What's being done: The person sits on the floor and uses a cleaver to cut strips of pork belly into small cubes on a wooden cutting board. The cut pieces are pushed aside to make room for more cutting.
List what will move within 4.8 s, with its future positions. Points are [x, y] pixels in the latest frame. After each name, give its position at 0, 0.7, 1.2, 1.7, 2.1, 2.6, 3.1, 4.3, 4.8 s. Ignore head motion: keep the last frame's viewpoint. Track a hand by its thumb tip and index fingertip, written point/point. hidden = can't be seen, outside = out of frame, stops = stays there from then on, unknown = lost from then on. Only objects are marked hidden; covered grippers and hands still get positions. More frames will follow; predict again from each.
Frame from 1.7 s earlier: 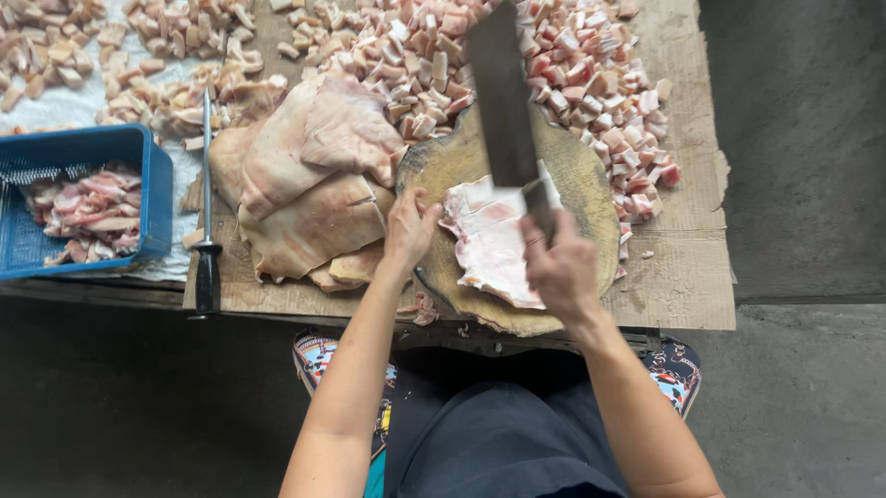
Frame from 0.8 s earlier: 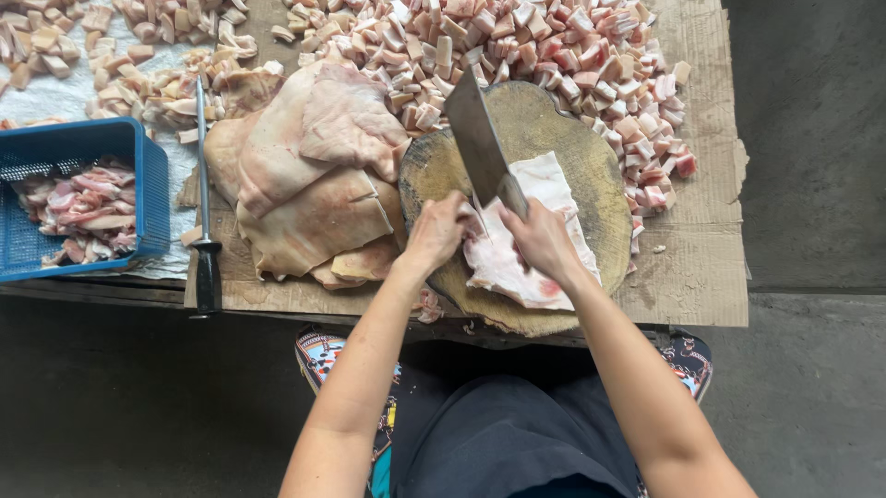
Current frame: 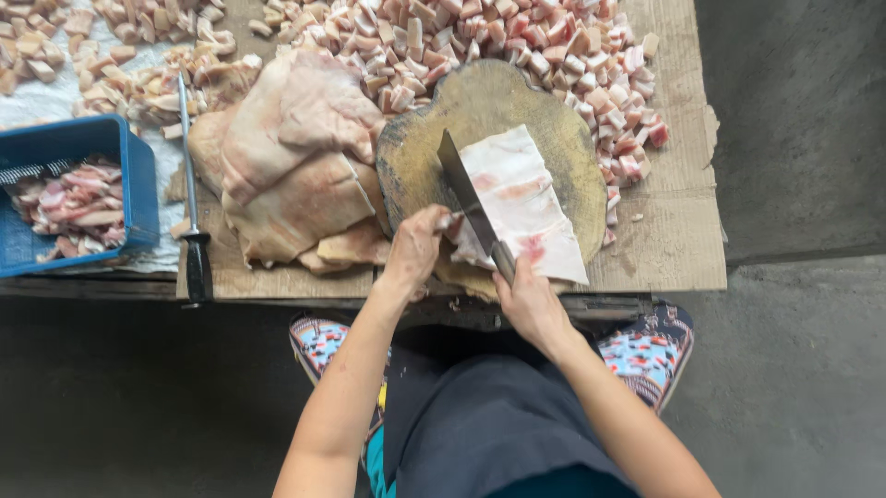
steel cleaver: [468, 198] [479, 179] [481, 241] [512, 168] [486, 159] [486, 134] [458, 124] [488, 190] [518, 136]
ragged pork belly strip: [462, 238] [465, 287] [469, 296] [437, 228] [444, 200] stops
long pork belly strip: hidden hidden hidden hidden hidden hidden hidden [506, 229] [498, 252]
left hand: [442, 231]/[447, 218] [432, 284]/[440, 265] [427, 283]/[436, 262] [402, 184]/[407, 161] [445, 183]/[447, 156] [424, 168]/[415, 139] [463, 190]/[449, 173] [466, 248]/[476, 226] [455, 288]/[472, 263]
right hand: [496, 272]/[514, 257] [507, 248]/[520, 253] [510, 308]/[530, 305] [532, 260]/[544, 262] [506, 227]/[524, 232] [507, 217]/[521, 209] [480, 197]/[501, 194] [514, 270]/[534, 254] [556, 251]/[565, 244]

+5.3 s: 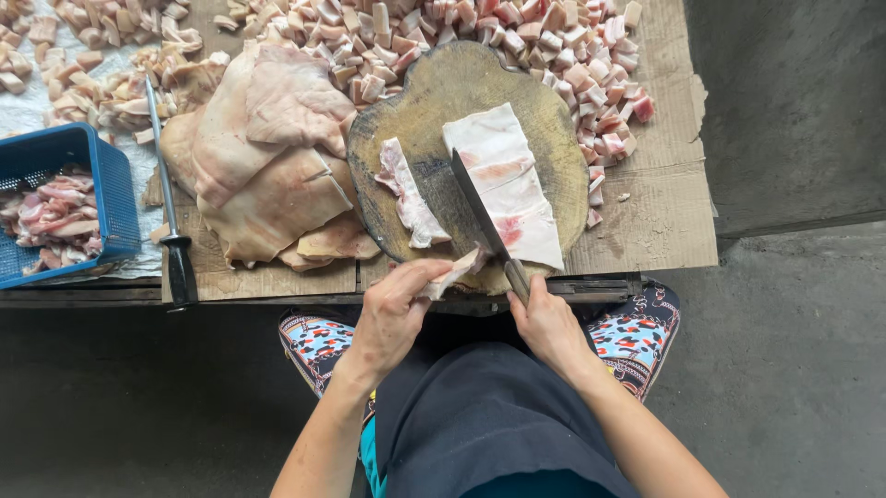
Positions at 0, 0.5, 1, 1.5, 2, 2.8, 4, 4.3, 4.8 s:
steel cleaver: [479, 210] [501, 77] [474, 136] [480, 86] [511, 113] [510, 131] [543, 72] [507, 118] [501, 65]
flat white piece of pork belly: [505, 187] [505, 187] [505, 183] [508, 185] [507, 186] [510, 186] [510, 186] [510, 186] [529, 194]
long pork belly strip: [454, 274] [436, 192] [445, 160] stops
pork belly strip with red patch: hidden hidden hidden hidden [479, 184] [484, 223] [402, 194] [400, 167] [400, 167]
left hand: [427, 295]/[444, 265] [409, 171]/[397, 133] [461, 163]/[444, 144] [460, 164]/[453, 149] [459, 189]/[467, 175] [457, 252]/[465, 230] [385, 142]/[368, 103] [422, 136]/[414, 109] [498, 161]/[493, 142]
right hand: [512, 294]/[532, 291] [532, 194]/[551, 203] [497, 212]/[517, 211] [512, 174]/[522, 182] [550, 240]/[562, 236] [546, 229]/[558, 229] [569, 205]/[583, 208] [521, 188]/[543, 183] [511, 145]/[533, 147]

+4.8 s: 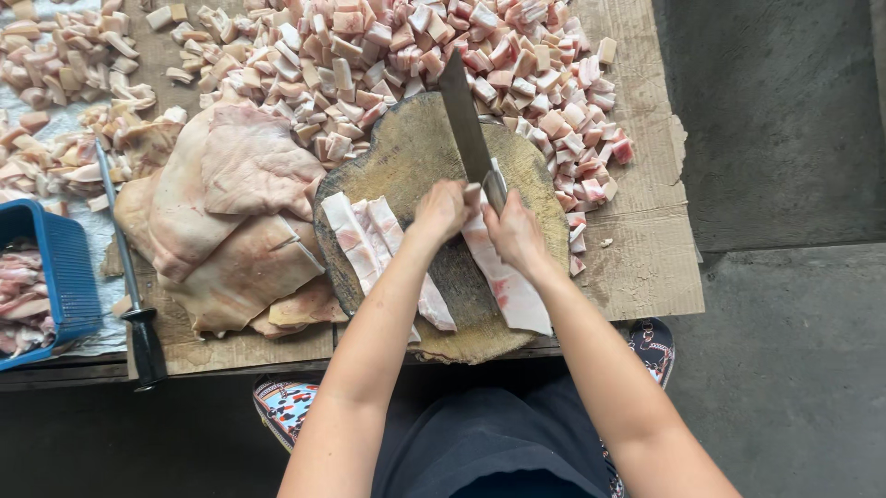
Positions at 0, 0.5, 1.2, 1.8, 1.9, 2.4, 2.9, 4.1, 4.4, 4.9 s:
steel cleaver: [467, 122] [505, 238] [483, 225] [489, 210] [491, 213] [454, 143] [507, 272] [486, 252] [479, 253] [531, 200]
flat white piece of pork belly: [505, 256] [499, 226] [497, 233] [493, 216] [495, 221] [499, 216] [490, 223] stops
thick pork belly strip: hidden [483, 258] [482, 284] [493, 285] [498, 287] [496, 271] [492, 297] [357, 366] [325, 216] [330, 234]
left hand: [472, 212]/[466, 192] [440, 208]/[456, 198] [451, 284]/[460, 276] [489, 253]/[463, 218] [488, 251]/[475, 233] [473, 236]/[468, 222] [465, 280]/[460, 257] [334, 308]/[333, 294] [342, 195]/[355, 181] [418, 204]/[415, 192]
right hand: [483, 204]/[506, 202] [532, 316]/[550, 311] [510, 306]/[530, 298] [511, 301]/[530, 298] [516, 301]/[536, 298] [488, 221]/[506, 216] [534, 357]/[550, 349] [513, 333]/[532, 325] [514, 331]/[533, 321] [549, 281]/[564, 277]

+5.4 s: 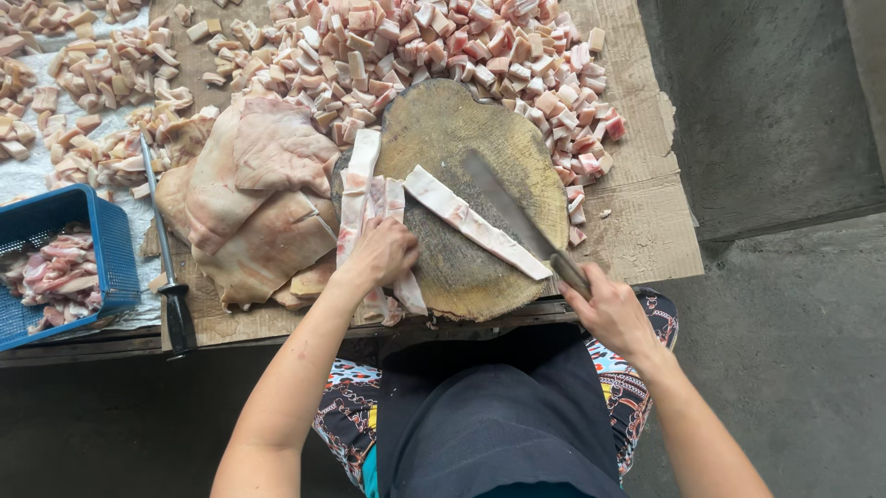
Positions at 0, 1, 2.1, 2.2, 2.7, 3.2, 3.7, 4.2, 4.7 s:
steel cleaver: [509, 210] [560, 194] [511, 202] [519, 204] [500, 202] [496, 183] [554, 123] [530, 122] [501, 171]
flat white piece of pork belly: [475, 224] [470, 246] [456, 252] [444, 256] [459, 250] [467, 246] [469, 249] [467, 252] [464, 260]
left hand: [418, 251]/[411, 249] [419, 266]/[414, 253] [408, 264]/[407, 248] [404, 266]/[402, 251] [417, 257]/[417, 243] [429, 258]/[425, 245] [446, 257]/[443, 244] stops
right hand: [565, 288]/[575, 273] [574, 277]/[588, 283] [529, 269]/[551, 267] [548, 280]/[556, 283] [522, 273]/[545, 270] [522, 276]/[541, 269] [554, 262]/[572, 263] [552, 265]/[569, 252] [536, 274]/[552, 272]

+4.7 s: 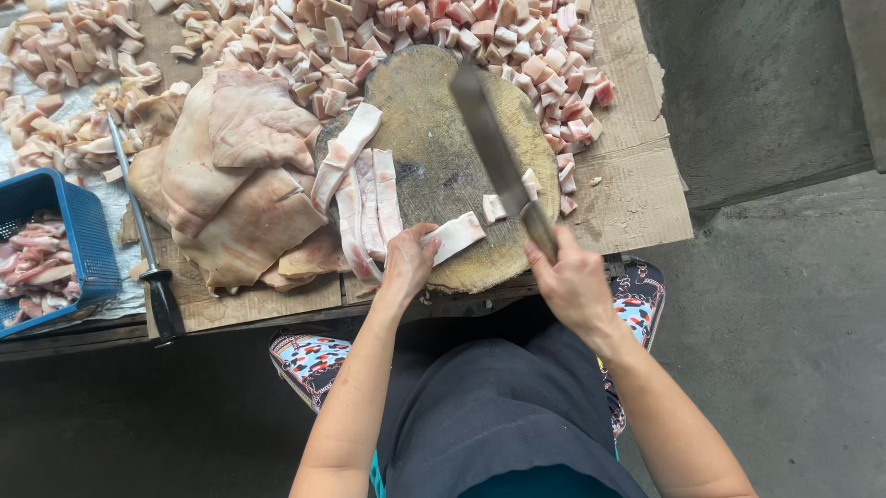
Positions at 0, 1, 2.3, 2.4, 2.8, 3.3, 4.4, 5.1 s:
steel cleaver: [490, 142] [470, 200] [460, 200] [475, 196] [567, 160] [539, 185] [521, 206] [539, 192]
long pork belly strip: [389, 205] [389, 205] [389, 205] [389, 205] [389, 205] [389, 205] [389, 205] [384, 231]
handful of pork belly cubes: [512, 196] [512, 196] [512, 196] [512, 196] [501, 194] [524, 164] outside hidden
left hand: [437, 237]/[434, 224] [444, 232]/[438, 225] [456, 235]/[449, 219] [456, 240]/[452, 226] [483, 235]/[451, 198] [531, 186]/[502, 159] outside/[174, 6] [403, 254]/[378, 250]
right hand: [529, 248]/[545, 245] [504, 272]/[523, 265] [507, 277]/[519, 278] [517, 265]/[522, 273] [578, 247]/[596, 250] [545, 263]/[551, 269] [541, 288]/[559, 285] [555, 269]/[576, 251]

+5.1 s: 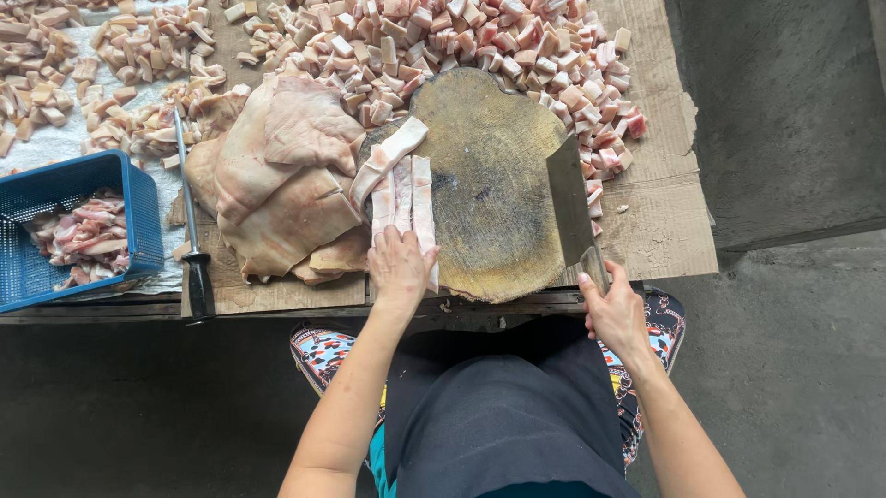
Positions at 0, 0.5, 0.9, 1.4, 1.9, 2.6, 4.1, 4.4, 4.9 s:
steel cleaver: [570, 202] [586, 209] [597, 207] [547, 168] [576, 116] [520, 199] [557, 117] [511, 216] [505, 185]
long pork belly strip: [424, 221] [470, 196] [519, 234] [505, 240] [501, 239] [503, 240] [502, 245] [501, 250] [507, 250]
left hand: [435, 252]/[412, 246] [479, 196]/[476, 186] [487, 238]/[484, 231] [458, 248]/[450, 238] [464, 247]/[458, 236] [476, 245]/[472, 234] [493, 240]/[489, 232] [490, 238]/[487, 234] [479, 240]/[474, 227]
right hand: [581, 276]/[603, 262] [593, 291]/[609, 282] [598, 285]/[612, 280] [570, 262]/[590, 251] [579, 249]/[594, 247] [548, 275]/[568, 265] [576, 258]/[591, 255] [541, 286]/[560, 283] [536, 286]/[555, 283]

